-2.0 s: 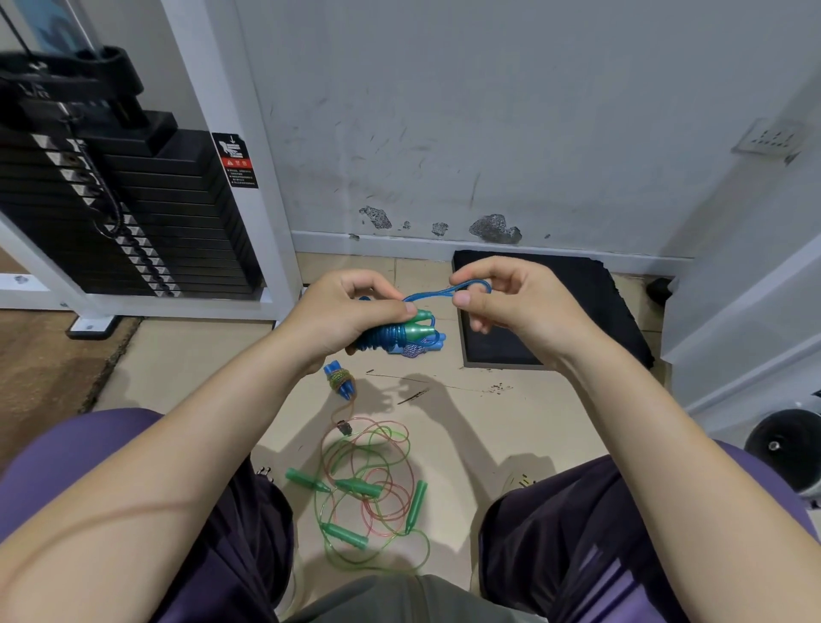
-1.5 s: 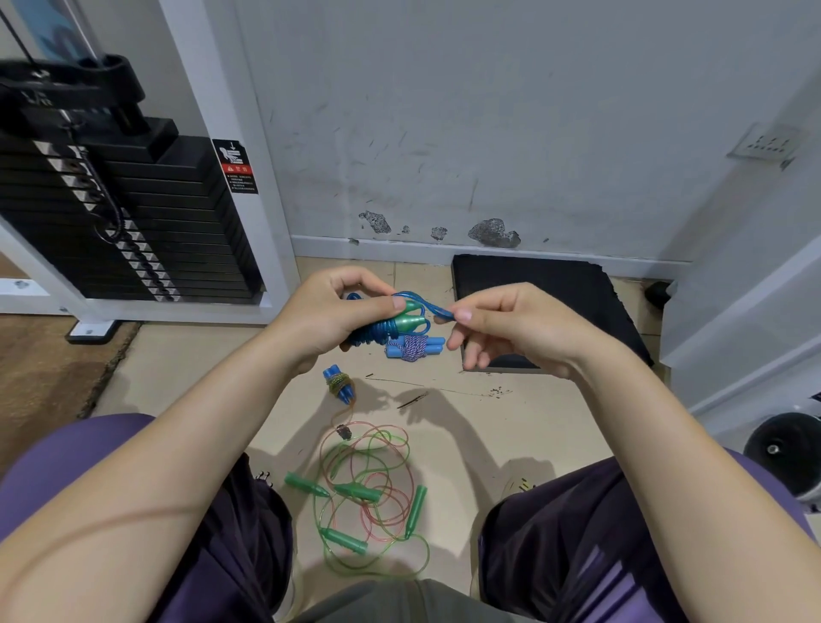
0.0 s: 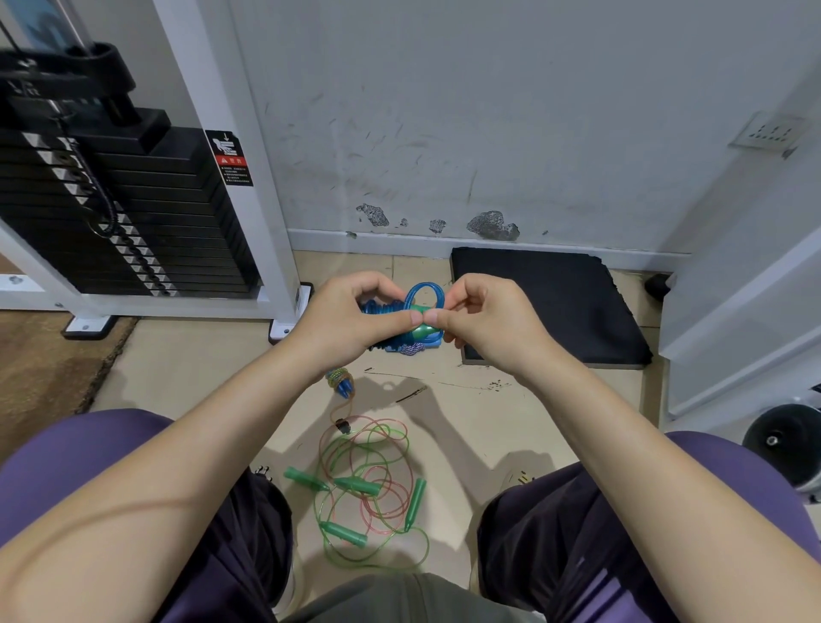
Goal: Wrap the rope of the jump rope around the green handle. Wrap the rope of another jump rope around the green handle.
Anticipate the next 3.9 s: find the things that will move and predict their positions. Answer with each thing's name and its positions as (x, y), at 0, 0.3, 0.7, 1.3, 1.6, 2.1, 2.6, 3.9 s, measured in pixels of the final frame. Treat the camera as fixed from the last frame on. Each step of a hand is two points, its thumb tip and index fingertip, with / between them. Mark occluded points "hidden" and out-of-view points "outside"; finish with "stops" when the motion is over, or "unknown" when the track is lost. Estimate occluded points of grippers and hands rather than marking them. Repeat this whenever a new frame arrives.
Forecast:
blue jump rope with green handles: (400, 324) (400, 326) (403, 319) (386, 350) (388, 356) (391, 365) (392, 327) (400, 360)
left hand: (420, 315)/(407, 305) (419, 320)/(412, 307) (419, 299)/(411, 290) (421, 331)/(428, 331) (421, 337)/(418, 341) (441, 338)/(423, 350) (416, 314)/(410, 317) (373, 440)/(352, 432)
right hand: (425, 317)/(446, 317) (424, 325)/(423, 315) (424, 312)/(425, 327) (450, 272)/(472, 281) (449, 266)/(468, 278) (440, 273)/(486, 293) (442, 256)/(475, 275) (377, 435)/(398, 432)

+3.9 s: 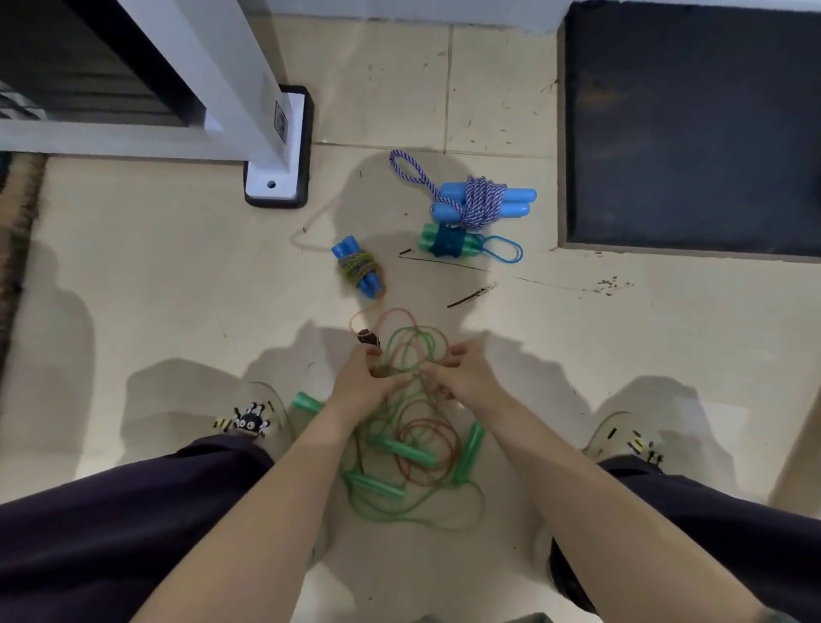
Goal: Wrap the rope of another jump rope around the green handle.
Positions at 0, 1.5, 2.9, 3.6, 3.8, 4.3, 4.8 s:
green jump rope with green handles: (391, 430) hidden outside outside (505, 564) (444, 573) (494, 553)

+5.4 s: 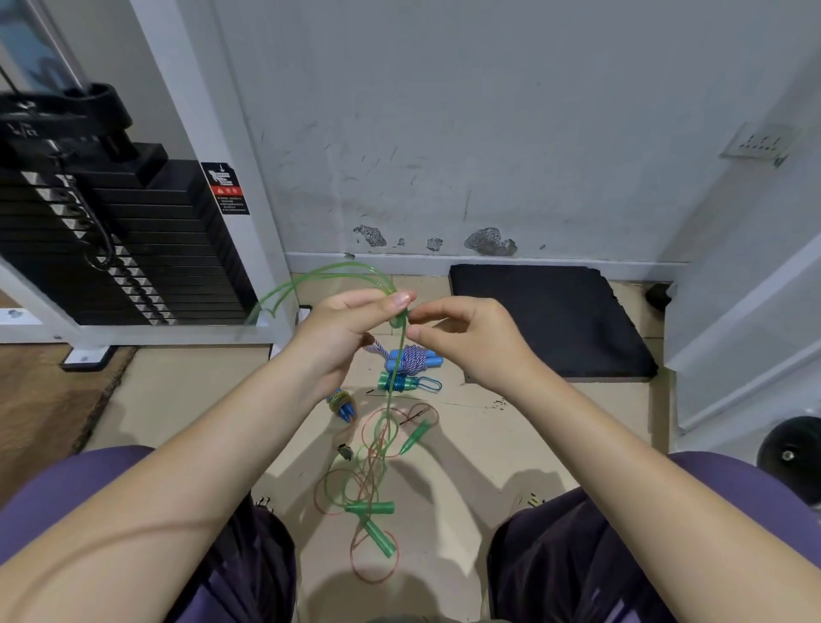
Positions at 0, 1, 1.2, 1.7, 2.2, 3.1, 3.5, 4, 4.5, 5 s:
green jump rope with green handles: (390, 328) (378, 355) (377, 348) (395, 370) (375, 351) (368, 364) (356, 364) (352, 347) stops
left hand: (409, 297)/(412, 304) (418, 333)/(419, 341) (412, 308)/(418, 314) (431, 381)/(425, 384) (416, 307)/(420, 313) (417, 331)/(415, 352) (400, 331)/(392, 360) (384, 315)/(386, 341) (377, 308)/(380, 334) (382, 316)/(385, 342)
right hand: (406, 331)/(409, 318) (423, 327)/(430, 314) (411, 363)/(413, 356) (459, 277)/(454, 281) (418, 355)/(421, 354) (417, 345)/(422, 333) (437, 325)/(446, 303) (442, 313)/(450, 306) (463, 297)/(467, 297) (471, 290)/(474, 292)

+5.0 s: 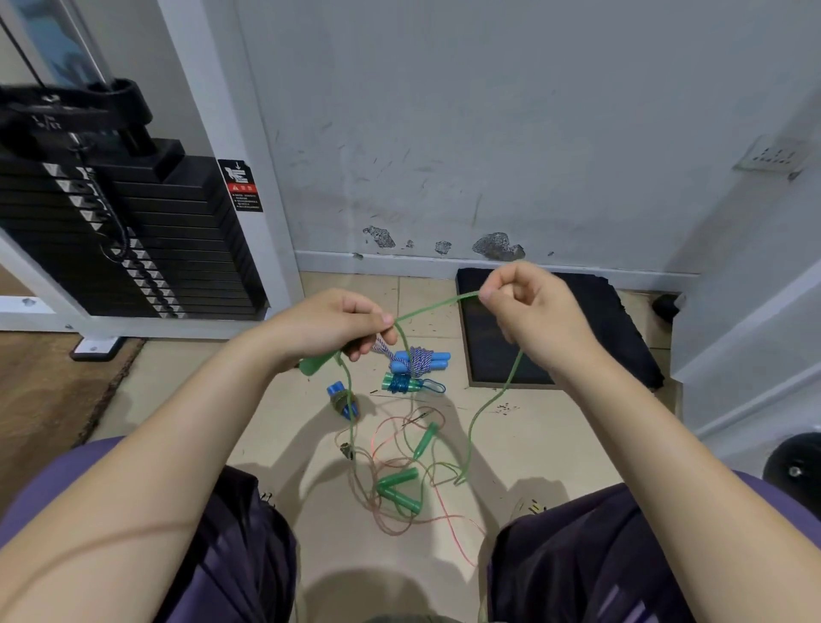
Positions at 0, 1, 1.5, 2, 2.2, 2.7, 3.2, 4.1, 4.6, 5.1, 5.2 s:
green jump rope with green handles: (359, 340) (372, 373) (372, 368) (367, 364) (354, 365) (368, 368) (366, 377) (382, 375) (398, 357) (406, 348) (409, 345)
left hand: (393, 316)/(395, 343) (434, 333)/(437, 354) (397, 347)/(398, 369) (402, 342)/(407, 365) (403, 337)/(405, 358) (394, 327)/(398, 350) (418, 333)/(425, 356) (428, 378)/(440, 355) (407, 381)/(403, 377) (414, 373)/(405, 375) (416, 363)/(401, 369)
right hand: (483, 294)/(486, 296) (434, 349)/(435, 305) (468, 309)/(469, 315) (459, 303)/(467, 307) (450, 320)/(460, 312) (472, 290)/(471, 297) (445, 321)/(445, 328) (442, 325)/(447, 320) (448, 343)/(459, 344) (458, 319)/(461, 331) (462, 312)/(464, 326)

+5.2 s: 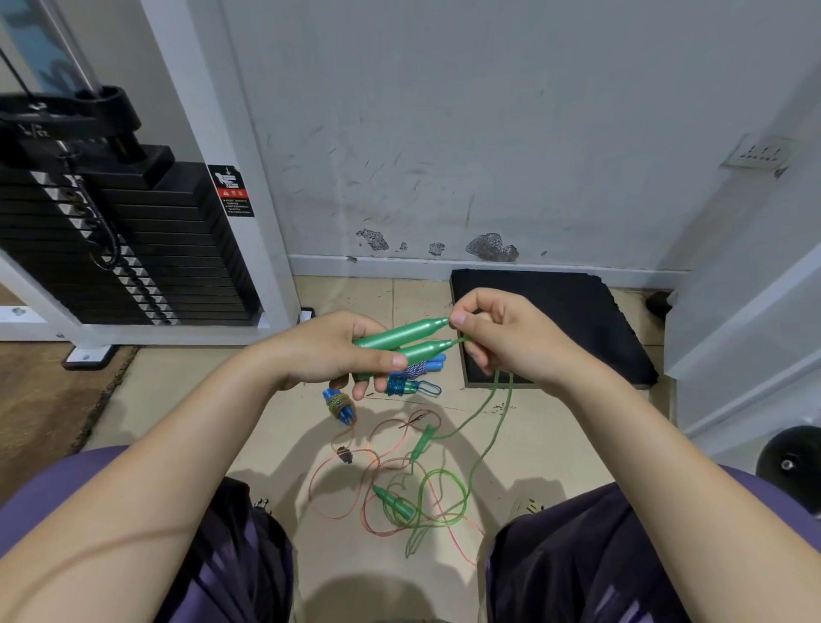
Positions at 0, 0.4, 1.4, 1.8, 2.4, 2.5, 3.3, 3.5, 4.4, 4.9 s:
green jump rope with green handles: (400, 347) (367, 277) (423, 357) (429, 336) (431, 342) (433, 335) (408, 293) (404, 301) (430, 366) (434, 359)
left hand: (408, 365)/(393, 371) (373, 283)/(374, 298) (432, 352)/(432, 359) (419, 324)/(434, 342) (422, 338)/(416, 369) (424, 338)/(419, 357) (393, 301)/(386, 296) (388, 300)/(388, 296) (430, 372)/(408, 397) (441, 373)/(407, 391)
right hand: (452, 313)/(455, 327) (461, 321)/(466, 318) (425, 329)/(422, 330) (424, 351)/(422, 319) (420, 365)/(422, 330) (422, 349)/(422, 315) (406, 344)/(418, 362) (403, 349)/(425, 363) (417, 329)/(440, 336) (421, 321)/(439, 339)

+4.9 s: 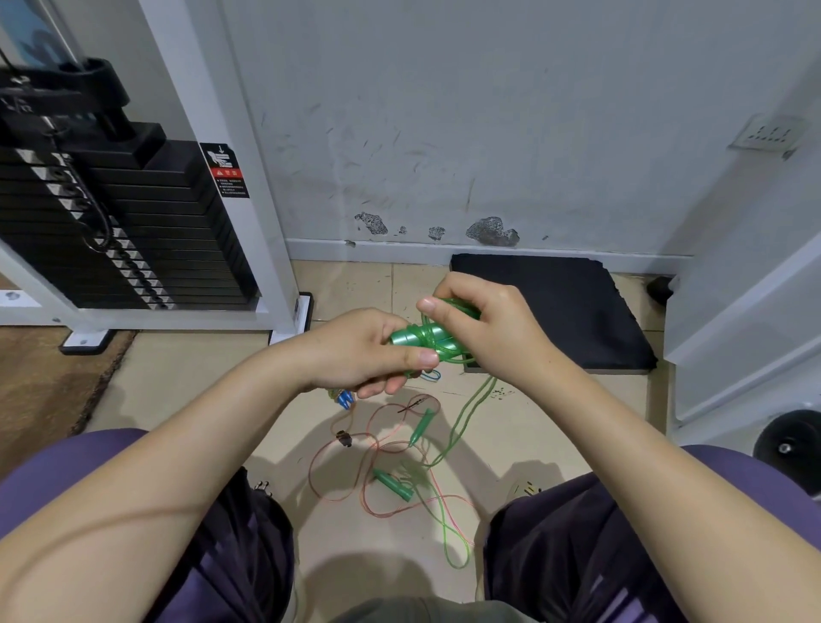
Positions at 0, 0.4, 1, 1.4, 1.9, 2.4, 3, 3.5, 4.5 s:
green jump rope with green handles: (434, 342) (432, 351) (404, 252) (392, 246) (400, 274) (413, 328) (429, 362) (416, 361) (402, 262)
left hand: (441, 357)/(406, 374) (435, 365)/(408, 374) (398, 267)/(391, 296) (385, 257)/(383, 290) (393, 286)/(379, 313) (408, 339)/(378, 358) (424, 379)/(392, 385) (429, 365)/(392, 386) (395, 273)/(381, 306)
right hand: (421, 303)/(439, 321) (417, 317)/(438, 319) (416, 294)/(399, 301) (442, 282)/(407, 306) (466, 283)/(443, 292) (433, 299)/(439, 301) (412, 313)/(423, 329) (407, 305)/(425, 325) (408, 309)/(394, 294)

